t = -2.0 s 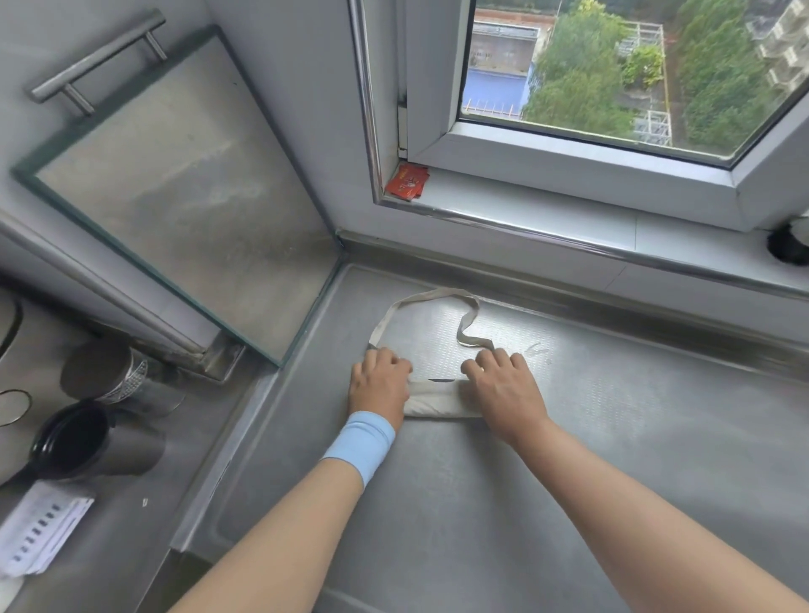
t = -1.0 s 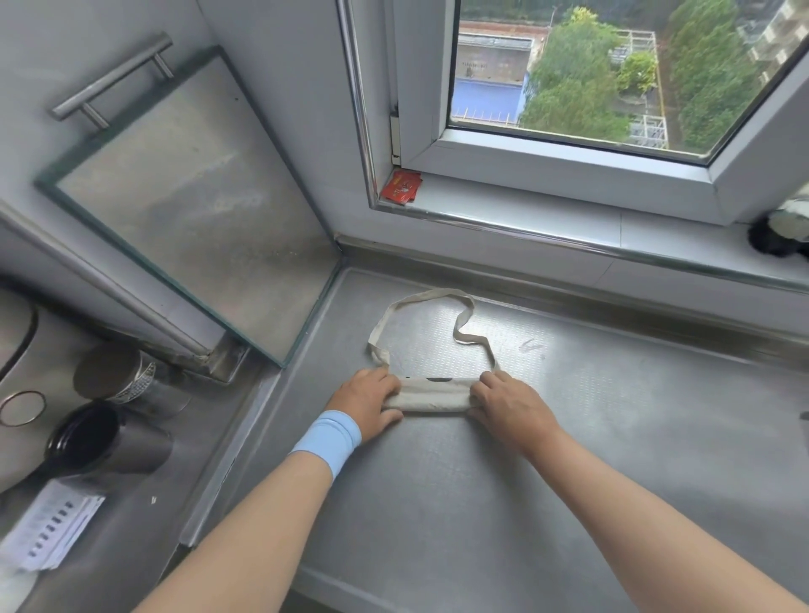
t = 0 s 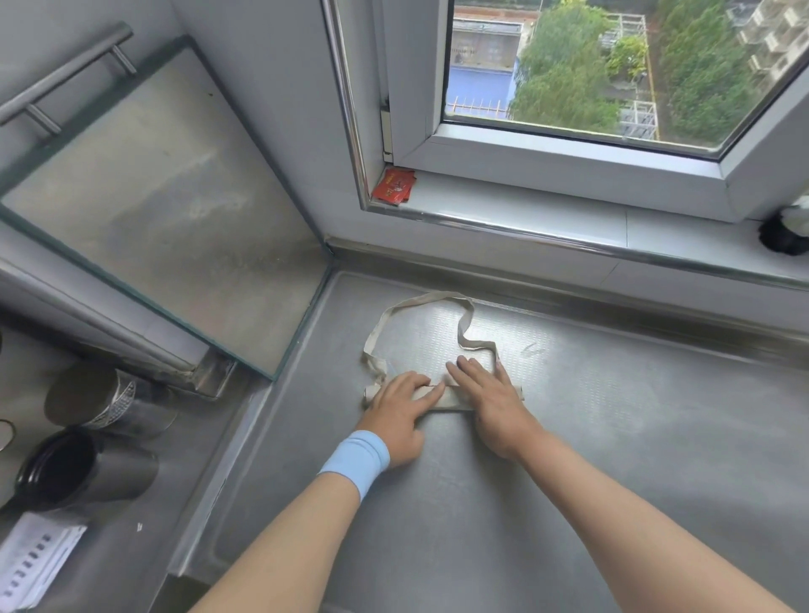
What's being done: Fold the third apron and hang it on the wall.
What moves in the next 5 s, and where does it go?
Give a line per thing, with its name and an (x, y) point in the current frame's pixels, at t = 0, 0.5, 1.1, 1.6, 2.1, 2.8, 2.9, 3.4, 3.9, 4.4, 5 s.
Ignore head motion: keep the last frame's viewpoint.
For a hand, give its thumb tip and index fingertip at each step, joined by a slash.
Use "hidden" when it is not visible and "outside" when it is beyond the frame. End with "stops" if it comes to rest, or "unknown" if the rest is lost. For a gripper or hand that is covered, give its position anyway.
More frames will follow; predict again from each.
beige apron with beige strap: (442, 399) (441, 399) (444, 379) (459, 308) (446, 256) (389, 178) (386, 170) (230, 126) (238, 162) (369, 370) (319, 311)
left hand: (411, 429)/(442, 385) (431, 420)/(440, 392) (424, 394)/(444, 388) (472, 343)/(493, 335) (512, 268)/(435, 208) (453, 242)/(471, 182) (455, 233)/(465, 182) (267, 65)/(300, 137) (307, 220)/(321, 144) (396, 395)/(372, 376) (331, 348)/(326, 319)
right hand: (480, 396)/(452, 362) (475, 399)/(474, 405) (482, 370)/(475, 366) (505, 264)/(498, 259) (468, 200)/(466, 219) (330, 96)/(396, 158) (326, 84)/(385, 136) (314, 197)/(332, 154) (353, 255)/(389, 293) (380, 180)/(413, 222) (423, 362)/(422, 381)

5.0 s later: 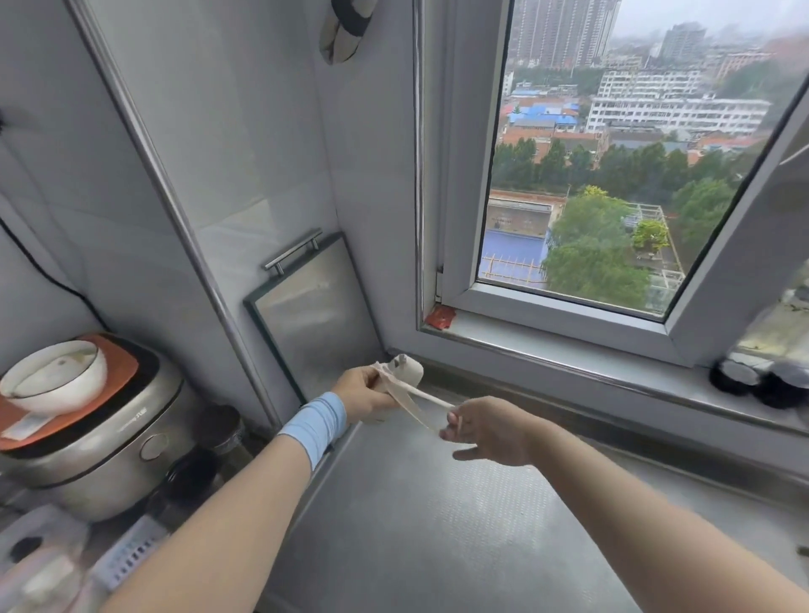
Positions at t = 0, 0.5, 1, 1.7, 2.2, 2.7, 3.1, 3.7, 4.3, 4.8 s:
beige apron with beige strap: (394, 378) (437, 463) (425, 481) (422, 514) (422, 534) (418, 537) (439, 523) (446, 420) (370, 114) outside
left hand: (397, 402)/(395, 386) (420, 472)/(441, 463) (417, 499)/(428, 463) (411, 517)/(423, 515) (411, 517)/(416, 523) (420, 524)/(405, 508) (435, 493)/(434, 478) (437, 348)/(438, 382) (338, 55)/(339, 47) outside
right hand: (453, 419)/(452, 427) (452, 438)/(458, 440) (432, 463)/(433, 470) (419, 515)/(425, 520) (433, 523)/(421, 514) (435, 510)/(434, 515) (442, 462)/(440, 468) (439, 341)/(437, 346) (386, 27)/(376, 47) outside

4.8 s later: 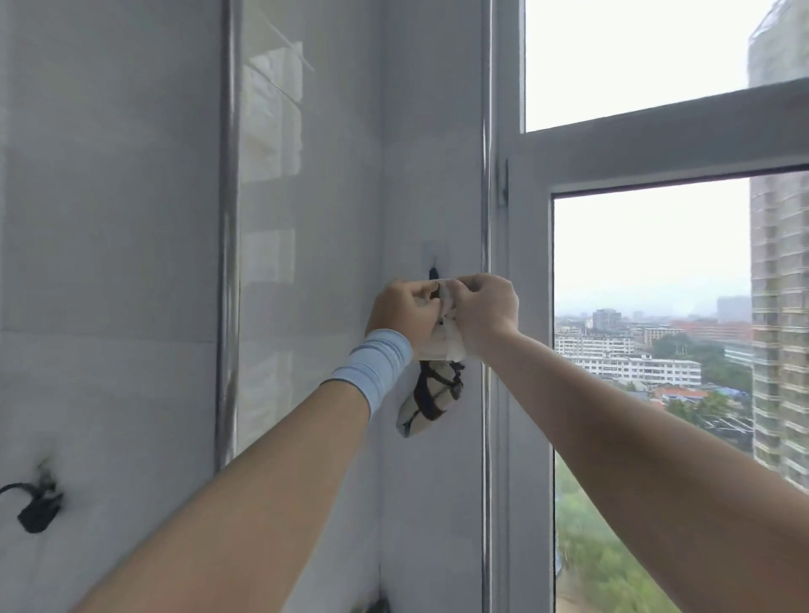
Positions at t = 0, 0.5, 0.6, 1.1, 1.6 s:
beige apron with beige strap: (444, 336) (433, 308) (433, 311) (427, 332) (427, 338)
left hand: (437, 296)/(439, 285) (428, 269)/(431, 270) (424, 277)/(434, 276) (421, 312)/(420, 316) (410, 325)/(415, 319)
right hand: (455, 279)/(448, 285) (440, 267)/(441, 277) (438, 276)/(440, 287) (439, 310)/(431, 316) (443, 326)/(435, 313)

